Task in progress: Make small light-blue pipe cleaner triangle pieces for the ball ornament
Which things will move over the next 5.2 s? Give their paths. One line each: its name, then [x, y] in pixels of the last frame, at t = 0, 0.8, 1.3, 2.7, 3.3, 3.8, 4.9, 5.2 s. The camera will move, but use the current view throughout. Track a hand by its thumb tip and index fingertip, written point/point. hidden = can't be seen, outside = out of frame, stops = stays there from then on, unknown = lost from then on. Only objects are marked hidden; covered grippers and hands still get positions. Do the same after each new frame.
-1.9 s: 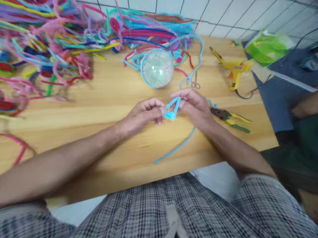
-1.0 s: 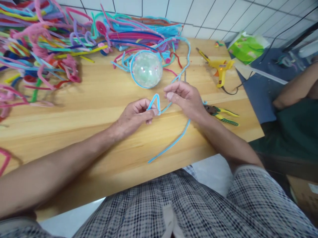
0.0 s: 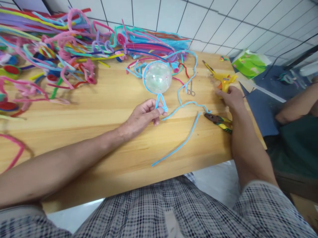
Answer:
yellow hot glue gun: [225, 81] [204, 94] hidden [189, 105] stops
right hand: [215, 92]/[222, 93] [194, 108]/[199, 103] unknown

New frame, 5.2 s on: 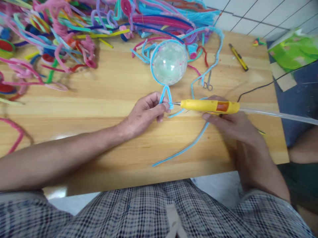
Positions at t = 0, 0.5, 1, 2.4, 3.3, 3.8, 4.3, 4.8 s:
yellow hot glue gun: [210, 106] [210, 105] [209, 106] [268, 84] stops
long wavy light-blue pipe cleaner: [181, 111] [181, 111] [181, 111] [181, 111] [190, 107] [189, 100] [189, 102] [189, 104]
right hand: [199, 117]/[205, 117] [199, 117]/[204, 116] [199, 116]/[204, 116] [251, 103]/[258, 101] [180, 108]/[181, 110] [173, 102]/[176, 105] [175, 104]/[177, 106] [175, 104]/[177, 106]

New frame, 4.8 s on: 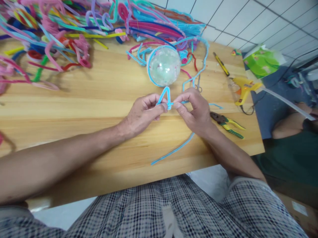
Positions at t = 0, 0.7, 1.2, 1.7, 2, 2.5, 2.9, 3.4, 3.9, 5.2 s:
light-blue pipe cleaner triangle: [165, 99] [165, 99] [164, 99] [169, 103] [171, 104] [173, 91] [191, 83] [201, 94] [193, 101] [188, 102]
long wavy light-blue pipe cleaner: [186, 102] [185, 103] [184, 104] [209, 102] [213, 105] [195, 95] [231, 95] hidden hidden hidden
left hand: [172, 108]/[165, 108] [174, 108]/[164, 110] [172, 108]/[164, 110] [180, 113]/[165, 115] [183, 114]/[168, 117] [188, 100]/[171, 104] [216, 97]/[183, 103] [226, 114]/[187, 112] [210, 115]/[185, 114] [202, 114]/[183, 111]
right hand: [173, 103]/[173, 105] [173, 104]/[173, 107] [170, 107]/[172, 109] [171, 112]/[174, 110] [173, 113]/[176, 111] [189, 101]/[193, 99] [213, 101]/[213, 112] [215, 115]/[212, 121] [202, 115]/[196, 114] [193, 115]/[190, 113]

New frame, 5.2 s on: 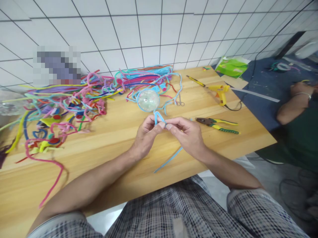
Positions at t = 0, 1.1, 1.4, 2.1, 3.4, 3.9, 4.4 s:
light-blue pipe cleaner triangle: [159, 119] [146, 109] [139, 106] [142, 108] [152, 110] [155, 114] [154, 113]
left hand: [166, 124]/[161, 125] [155, 114]/[153, 114] [147, 107]/[148, 111] [149, 108]/[149, 111] [153, 110]/[148, 112] [150, 108]/[149, 111] [152, 106]/[150, 111]
right hand: [166, 126]/[162, 125] [149, 117]/[151, 115] [142, 113]/[146, 108] [149, 110]/[150, 104] [152, 113]/[158, 114] [153, 113]/[159, 113] [150, 111]/[158, 112]

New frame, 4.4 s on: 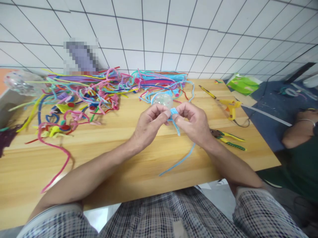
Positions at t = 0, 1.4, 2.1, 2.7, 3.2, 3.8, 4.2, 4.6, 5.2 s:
light-blue pipe cleaner triangle: [173, 118] [168, 116] [170, 112] [171, 114] [171, 117] [172, 121] [173, 122] [171, 121] [163, 114]
long wavy light-blue pipe cleaner: hidden hidden [179, 96] [200, 84] [189, 92] [183, 90] [185, 94] [189, 92] [216, 111]
left hand: [176, 111]/[169, 115] [176, 113]/[166, 114] [171, 110]/[163, 112] [173, 113]/[165, 115] [174, 116]/[168, 117] [172, 119]/[169, 122] [174, 121]/[168, 122] [171, 119]/[167, 121] [165, 111]/[162, 114]
right hand: [170, 115]/[177, 117] [173, 118]/[175, 119] [171, 107]/[175, 109] [171, 106]/[173, 105] [165, 114]/[171, 109] [168, 114]/[173, 114] [168, 112]/[176, 115] [167, 113]/[174, 117] [169, 118]/[162, 119]

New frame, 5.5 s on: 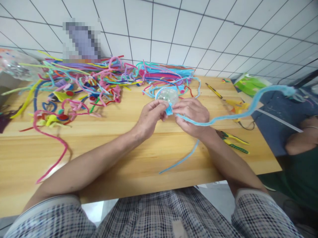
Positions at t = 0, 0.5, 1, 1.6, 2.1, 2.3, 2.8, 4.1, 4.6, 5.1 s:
light-blue pipe cleaner triangle: [169, 109] [172, 108] [171, 105] [174, 105] [175, 106] [174, 106] [173, 105] [174, 112] [175, 115] [170, 112]
long wavy light-blue pipe cleaner: [231, 117] [225, 129] [198, 141] [200, 144] [194, 141] [193, 141] [189, 141] [196, 88] [185, 90] [198, 95]
left hand: [171, 104]/[167, 109] [173, 102]/[167, 110] [171, 96]/[164, 107] [173, 97]/[167, 107] [180, 106]/[169, 110] [178, 106]/[168, 110] [172, 105]/[168, 107] [179, 111]/[170, 113] [177, 114]/[170, 115] [171, 110]/[168, 113]
right hand: [175, 115]/[169, 115] [173, 116]/[169, 114] [176, 112]/[170, 114] [169, 110]/[172, 113] [170, 112]/[178, 115] [171, 112]/[177, 114] [169, 111]/[176, 113] [172, 106]/[179, 106] [173, 105]/[180, 107] [173, 110]/[173, 110]

